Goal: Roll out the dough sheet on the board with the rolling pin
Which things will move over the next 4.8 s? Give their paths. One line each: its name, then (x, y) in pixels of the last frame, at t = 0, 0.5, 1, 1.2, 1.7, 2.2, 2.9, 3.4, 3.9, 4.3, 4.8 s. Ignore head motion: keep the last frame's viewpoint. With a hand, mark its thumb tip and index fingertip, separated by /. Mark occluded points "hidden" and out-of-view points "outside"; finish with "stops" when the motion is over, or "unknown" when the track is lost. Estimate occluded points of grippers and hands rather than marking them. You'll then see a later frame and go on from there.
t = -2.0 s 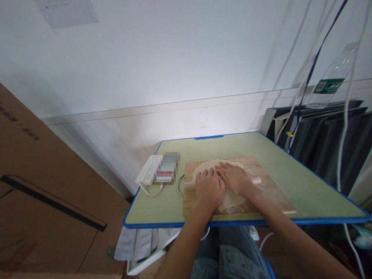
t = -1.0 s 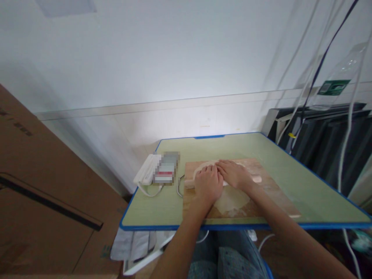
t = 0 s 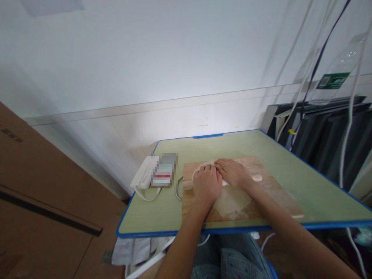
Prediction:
wooden rolling pin: (224, 182) (223, 183) (223, 182) (224, 182) (223, 182) (223, 180) (224, 186) (219, 174) (219, 169) (219, 168) (219, 176)
left hand: (217, 172)/(216, 171) (217, 172)/(216, 172) (217, 172)/(215, 171) (217, 171)/(216, 172) (217, 171)/(216, 172) (216, 169)/(215, 170) (220, 181)/(218, 171) (213, 161)/(211, 160) (209, 154)/(207, 157) (208, 152)/(208, 154) (213, 162)/(209, 160)
right hand: (217, 167)/(214, 167) (218, 166)/(215, 166) (217, 166)/(215, 166) (217, 166)/(215, 166) (217, 166)/(216, 166) (217, 165)/(216, 162) (221, 175)/(217, 172) unknown

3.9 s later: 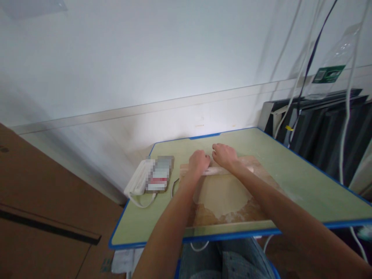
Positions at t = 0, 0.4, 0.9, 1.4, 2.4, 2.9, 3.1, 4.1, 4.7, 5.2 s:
wooden rolling pin: (216, 170) (216, 169) (216, 178) (216, 179) (216, 177) (216, 180) (216, 176) (215, 168) (214, 171) (214, 175)
left hand: (205, 156)/(204, 158) (205, 153)/(204, 155) (210, 164)/(206, 162) (208, 167)/(206, 164) (206, 164)/(205, 168) (206, 168)/(206, 169) (205, 164)/(205, 167) (204, 153)/(203, 155) (204, 157)/(203, 161) (203, 163)/(202, 167)
right hand: (215, 151)/(214, 151) (217, 149)/(215, 149) (213, 163)/(213, 166) (211, 167)/(209, 165) (211, 167)/(209, 167) (211, 171)/(208, 167) (210, 166)/(208, 166) (209, 154)/(208, 153) (209, 158)/(208, 158) (207, 162)/(209, 167)

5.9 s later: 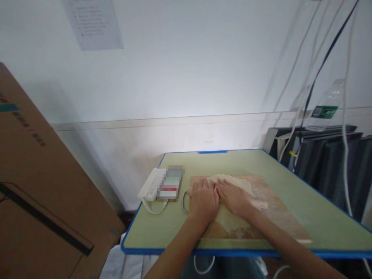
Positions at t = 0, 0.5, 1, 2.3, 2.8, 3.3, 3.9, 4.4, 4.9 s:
wooden rolling pin: (224, 198) (230, 215) (234, 221) (266, 170) (263, 170) (268, 166) (263, 169) (251, 178) (234, 205)
flat dough sheet: (224, 206) (224, 206) (224, 206) (224, 206) (227, 201) (223, 181) (218, 204) (218, 203) (220, 201)
left hand: (215, 189)/(213, 186) (215, 222)/(214, 209) (218, 231)/(213, 211) (199, 179)/(201, 180) (216, 185)/(215, 184) (238, 166)/(236, 166) (242, 202)/(243, 186) (243, 243)/(239, 208) (219, 215)/(221, 200)
right hand: (218, 190)/(212, 187) (230, 220)/(218, 208) (244, 236)/(239, 213) (279, 190)/(278, 189) (277, 189)/(275, 188) (282, 187)/(279, 187) (279, 188)/(276, 187) (268, 193)/(267, 192) (254, 209)/(248, 202)

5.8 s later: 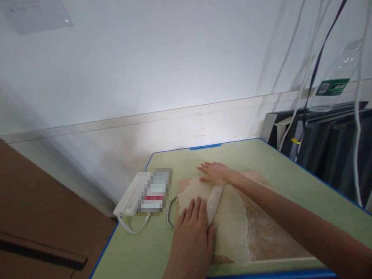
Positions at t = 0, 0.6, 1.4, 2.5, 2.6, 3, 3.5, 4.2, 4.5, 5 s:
wooden rolling pin: (213, 204) (226, 207) (217, 205) (224, 205) (225, 206) (234, 213) (241, 217) (233, 215) (242, 220) (238, 218)
left hand: (210, 228)/(206, 202) (226, 241)/(220, 205) (218, 228)/(212, 201) (223, 235)/(219, 204) (224, 239)/(221, 204) (244, 255)/(232, 214) (260, 259)/(245, 227) (244, 252)/(230, 214) (253, 256)/(245, 226) outside/(247, 224)
right hand: (199, 178)/(197, 168) (224, 184)/(215, 177) (210, 180)/(205, 173) (221, 181)/(212, 178) (223, 183)/(215, 178) (235, 191)/(224, 178) (247, 197)/(235, 182) (231, 190)/(222, 183) (246, 199)/(233, 185) (230, 191)/(219, 184)

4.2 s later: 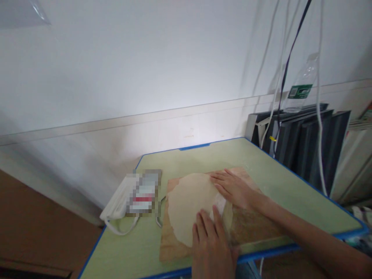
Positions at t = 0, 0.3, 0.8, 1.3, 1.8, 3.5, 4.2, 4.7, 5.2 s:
wooden rolling pin: (218, 210) (226, 213) (222, 212) (228, 215) (251, 213) (243, 217) (246, 216) stops
flat dough sheet: (199, 208) (199, 208) (199, 208) (197, 209) (200, 207) (201, 200) (205, 199) (208, 199) (208, 199)
left hand: (228, 243)/(215, 209) (236, 245)/(228, 219) (242, 275)/(228, 216) (216, 250)/(218, 220) (217, 234)/(219, 213) (182, 193)/(184, 188) (194, 204)/(197, 200) unknown
right hand: (216, 187)/(209, 181) (229, 194)/(219, 182) (216, 187)/(206, 182) (212, 188)/(221, 194) (221, 185)/(234, 188) (224, 184)/(227, 189) (223, 182)/(233, 189) (224, 178)/(236, 189) (224, 178)/(235, 186)

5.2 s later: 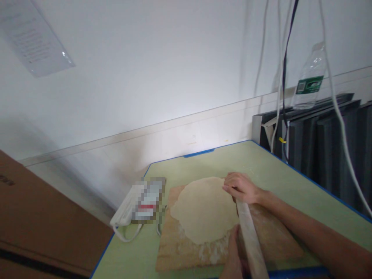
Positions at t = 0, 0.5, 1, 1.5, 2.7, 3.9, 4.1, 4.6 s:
wooden rolling pin: (248, 229) (218, 218) (210, 211) (221, 218) (212, 208) (211, 198) stops
right hand: (222, 186)/(235, 195) (221, 193)/(231, 196) (218, 195)/(226, 197) (225, 202)/(234, 200) (219, 203)/(229, 203) (220, 189)/(226, 195) stops

